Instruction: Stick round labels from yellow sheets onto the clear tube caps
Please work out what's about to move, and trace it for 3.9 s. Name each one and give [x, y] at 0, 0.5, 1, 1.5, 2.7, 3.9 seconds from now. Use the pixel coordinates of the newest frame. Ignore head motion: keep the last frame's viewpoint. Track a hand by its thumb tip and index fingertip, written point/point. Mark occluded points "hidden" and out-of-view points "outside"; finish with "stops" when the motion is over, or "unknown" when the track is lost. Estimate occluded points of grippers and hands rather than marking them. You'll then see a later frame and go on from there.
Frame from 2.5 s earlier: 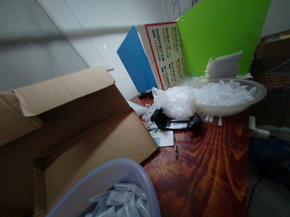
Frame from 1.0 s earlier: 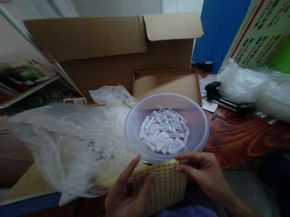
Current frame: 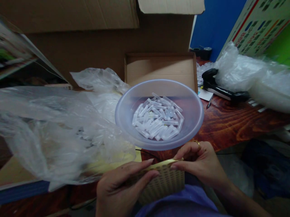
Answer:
yellow sheet of round labels: [162, 180] [164, 179] [162, 180] [167, 183] [166, 184] [165, 189]
left hand: [153, 171]/[153, 163] [156, 175]/[157, 165] [157, 173]/[159, 173] [158, 173]/[161, 177] [155, 168]/[150, 170] [152, 174]/[143, 176]
right hand: [170, 175]/[175, 162] [173, 173]/[179, 161] [168, 178]/[169, 162] [166, 177]/[167, 170] [170, 166]/[173, 165] [171, 168]/[176, 166]

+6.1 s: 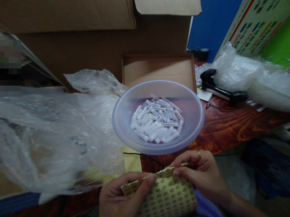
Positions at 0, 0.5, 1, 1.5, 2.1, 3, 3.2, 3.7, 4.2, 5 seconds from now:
yellow sheet of round labels: [165, 193] [164, 191] [163, 194] [165, 191] [170, 190] [176, 191] [175, 193] [175, 192] [169, 192] [165, 189]
right hand: [169, 180]/[173, 168] [170, 181]/[174, 170] [169, 180]/[175, 171] [171, 177]/[179, 168] [176, 165]/[182, 169] [171, 178]/[168, 178] [171, 181]/[169, 180] [169, 179]/[171, 178] [170, 174]/[174, 172] [180, 160]/[179, 169]

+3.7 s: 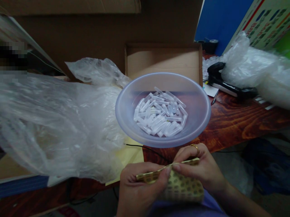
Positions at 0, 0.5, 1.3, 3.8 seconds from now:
yellow sheet of round labels: [178, 184] [172, 184] [168, 181] hidden
left hand: [168, 169]/[169, 177] [164, 165]/[164, 176] [155, 161]/[155, 175] unknown
right hand: [172, 171]/[174, 170] [174, 167]/[178, 165] [184, 154]/[183, 162] [150, 97]/[153, 98]

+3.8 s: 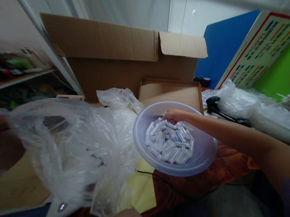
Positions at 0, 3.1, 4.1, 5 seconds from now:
bunch of clear capped tubes: hidden [179, 118] [172, 135] [169, 148]
right hand: [160, 121]/[163, 122] [170, 128]/[165, 110] [161, 139]/[164, 134] [183, 144]/[170, 140]

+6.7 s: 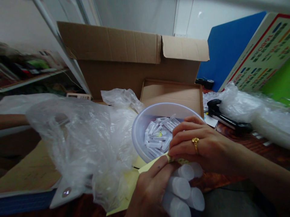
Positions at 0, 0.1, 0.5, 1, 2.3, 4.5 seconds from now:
yellow sheet of round labels: [156, 164] [156, 163] [156, 162] [170, 154] [160, 158] hidden
bunch of clear capped tubes: [182, 189] [182, 188] [181, 186] [162, 175] [168, 187] hidden
left hand: [181, 184]/[186, 163] [180, 183]/[187, 166] [174, 182]/[185, 169] [168, 168]/[172, 167] [157, 170]/[168, 165] unknown
right hand: [175, 156]/[172, 162] [174, 157]/[176, 163] [172, 154]/[177, 159] [193, 153]/[185, 153] [182, 161]/[174, 157] unknown

